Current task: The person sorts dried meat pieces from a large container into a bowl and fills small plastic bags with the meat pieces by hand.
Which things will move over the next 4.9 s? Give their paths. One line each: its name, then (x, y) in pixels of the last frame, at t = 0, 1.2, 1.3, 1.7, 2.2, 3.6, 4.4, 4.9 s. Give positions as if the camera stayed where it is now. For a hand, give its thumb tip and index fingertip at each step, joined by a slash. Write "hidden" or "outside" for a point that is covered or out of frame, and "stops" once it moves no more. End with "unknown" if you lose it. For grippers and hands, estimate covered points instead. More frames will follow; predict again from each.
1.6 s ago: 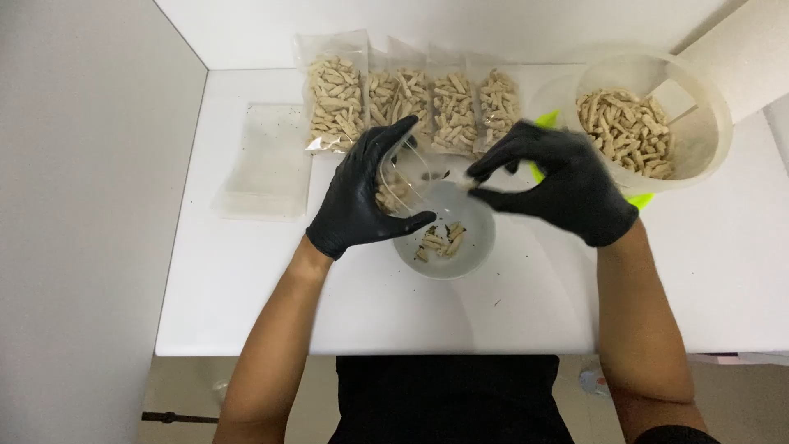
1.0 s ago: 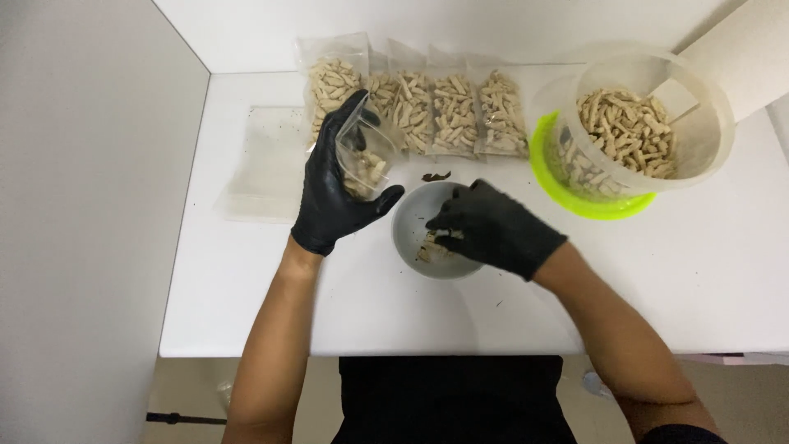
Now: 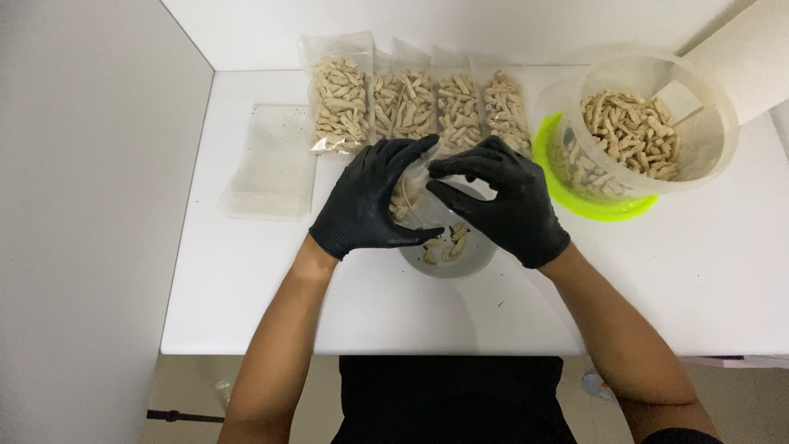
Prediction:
clear zip bag of dried meat pieces: (414, 192) (405, 184) (406, 190) (386, 170) (398, 178) (399, 176) (383, 163) (392, 169)
long dried meat piece: (457, 248) (457, 248) (457, 248) (456, 248) (450, 181) hidden hidden hidden
left hand: (439, 242)/(433, 141) (430, 224)/(422, 130) (435, 225)/(426, 132) (423, 191)/(398, 121) (431, 216)/(411, 123) (429, 205)/(413, 124) (422, 188)/(387, 110) (431, 205)/(398, 123)
right hand: (428, 183)/(430, 163) (442, 165)/(455, 149) (418, 180)/(422, 164) (464, 250)/(458, 231) (450, 195)/(452, 175) (444, 239)/(451, 220) (446, 218)/(440, 208) (443, 231)/(442, 217)

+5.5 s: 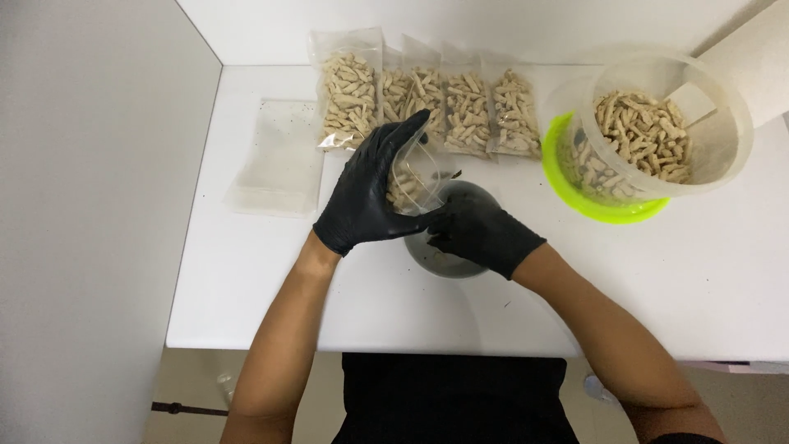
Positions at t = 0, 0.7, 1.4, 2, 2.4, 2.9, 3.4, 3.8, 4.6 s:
clear zip bag of dried meat pieces: (414, 178) (406, 169) (405, 166) (410, 177) (362, 180) (394, 160) (395, 146) (573, 63) (621, 131)
short dried meat piece: (436, 257) (436, 257) (436, 257) (436, 257) (447, 215) (465, 146) hidden hidden hidden
small dried meat piece: (435, 227) (435, 227) (441, 193) (447, 158) hidden hidden hidden hidden hidden
left hand: (443, 226)/(427, 121) (441, 207)/(416, 107) (438, 208)/(412, 109) (435, 217)/(417, 112) (352, 149)/(352, 95) (432, 187)/(379, 96) (442, 163)/(365, 78) (421, 136)/(342, 42) (613, 194)/(633, 98)
right hand: (432, 244)/(422, 205) (468, 175)/(463, 159) (442, 234)/(445, 214) (457, 170)/(461, 152) (438, 256)/(442, 240) (461, 152)/(472, 141) (411, 178)/(412, 158) (651, 53)/(687, 32) (685, 121)/(696, 99)

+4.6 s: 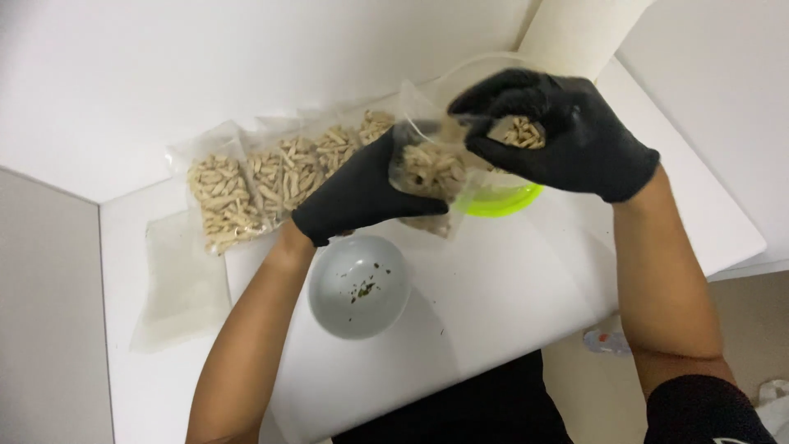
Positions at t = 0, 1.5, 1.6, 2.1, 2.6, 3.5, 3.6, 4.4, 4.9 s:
clear zip bag of dried meat pieces: (432, 166) (433, 187) (432, 188) (437, 187) stops
left hand: (450, 221)/(441, 126) (429, 213)/(438, 167) (428, 214)/(439, 165) (441, 212)/(438, 167) (434, 205)/(443, 160) (444, 211)/(438, 164) (444, 213)/(440, 163) (437, 206)/(440, 171) (442, 211)/(439, 164)
right hand: (469, 146)/(467, 126) (489, 92)/(480, 83) (489, 119)/(485, 104) (477, 146)/(471, 139) (458, 107)/(459, 89) (452, 121)/(463, 115) (451, 116)/(464, 110) (465, 97)/(477, 99) (468, 128)/(471, 120)

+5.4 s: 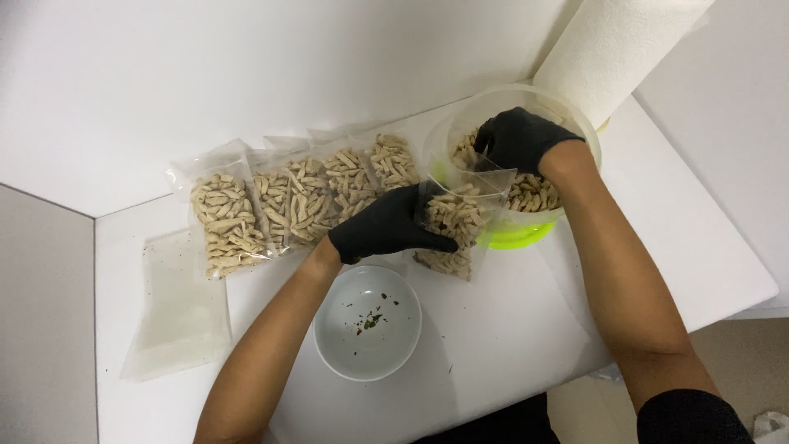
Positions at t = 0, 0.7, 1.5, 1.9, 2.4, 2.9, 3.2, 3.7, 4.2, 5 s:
clear zip bag of dried meat pieces: (457, 218) (455, 220) (453, 223) (455, 220) (455, 220) (454, 220) (442, 198) (376, 187) (322, 211) (328, 267)
left hand: (464, 255)/(457, 200) (454, 246)/(460, 195) (457, 245)/(455, 205) (454, 249)/(434, 213) (456, 245)/(415, 215) (456, 245)/(448, 213) (445, 231)/(440, 196) (399, 206)/(383, 152) (294, 180)/(272, 156) (288, 212)/(289, 215)
right hand: (475, 166)/(488, 159) (471, 144)/(468, 127) (467, 203)/(459, 195) (494, 156)/(489, 152) (492, 143)/(489, 137) (479, 158)/(477, 151) (483, 194)/(461, 133) (400, 173)/(397, 157) (325, 152)/(344, 143) (332, 202)/(346, 203)

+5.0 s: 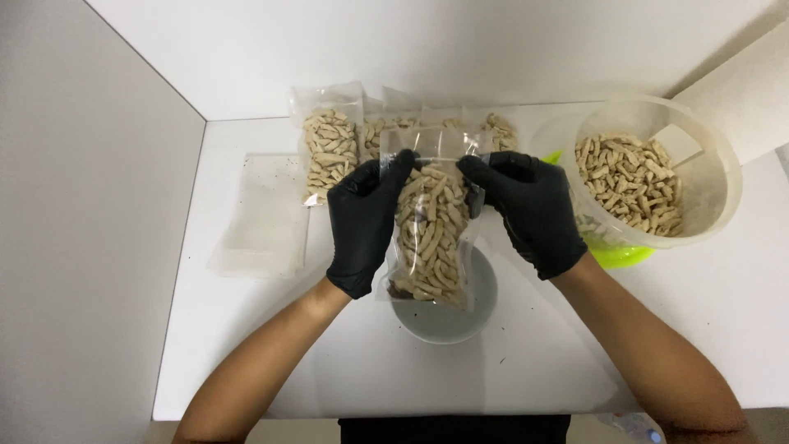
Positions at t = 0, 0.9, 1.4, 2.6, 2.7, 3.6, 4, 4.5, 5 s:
clear zip bag of dried meat pieces: (430, 222) (431, 233) (425, 232) (423, 217) (426, 213) (429, 155) (419, 159) (422, 176) (408, 169)
left hand: (414, 158)/(410, 162) (423, 174)/(413, 174) (411, 170)/(409, 170) (406, 158)/(410, 161) (411, 157)/(407, 159) (402, 91)/(396, 123) (415, 113)/(421, 94) (429, 111)/(437, 99) (398, 104)/(396, 94)
right hand: (453, 162)/(466, 167) (451, 178)/(469, 196) (457, 174)/(466, 187) (461, 163)/(472, 179) (445, 167)/(454, 160) (437, 178)/(442, 150) (422, 190)/(430, 167) (443, 156)/(443, 142) (428, 109)/(434, 104)

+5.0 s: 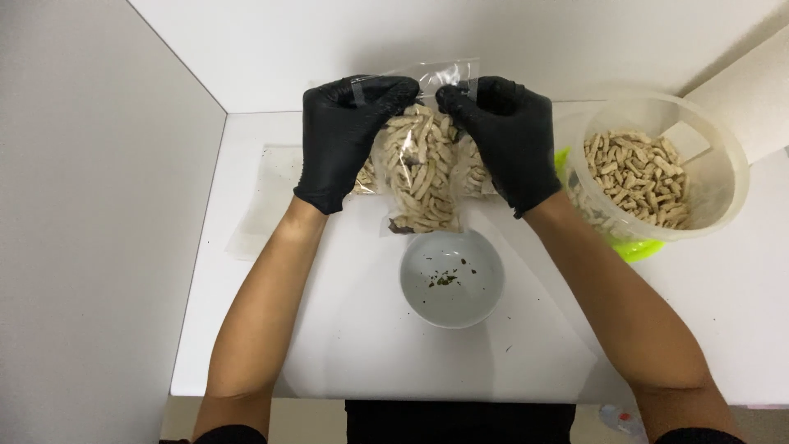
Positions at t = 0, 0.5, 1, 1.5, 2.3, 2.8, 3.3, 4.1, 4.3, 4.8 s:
clear zip bag of dried meat pieces: (420, 154) (432, 122) (405, 112) (403, 135) stops
pale blue bowl: (451, 277) (451, 277) (451, 277) (451, 277) (451, 277) (451, 277) (451, 277) (535, 250) (557, 243) (603, 234)
left hand: (413, 92)/(411, 82) (398, 95)/(396, 83) (415, 98)/(377, 72) (358, 125)/(330, 93) (431, 265)/(445, 243) (432, 260)/(434, 253) (431, 259)/(418, 267) (558, 318)/(584, 255) (580, 317)/(607, 264) (627, 234)/(643, 200)
right hand: (441, 98)/(446, 94) (455, 47)/(457, 51) (407, 144)/(419, 107) (399, 143)/(434, 117) (474, 260)/(460, 239) (462, 286)/(457, 275) (467, 268)/(454, 244) (651, 244)/(660, 236) (654, 238)/(668, 230) (711, 139)/(720, 124)

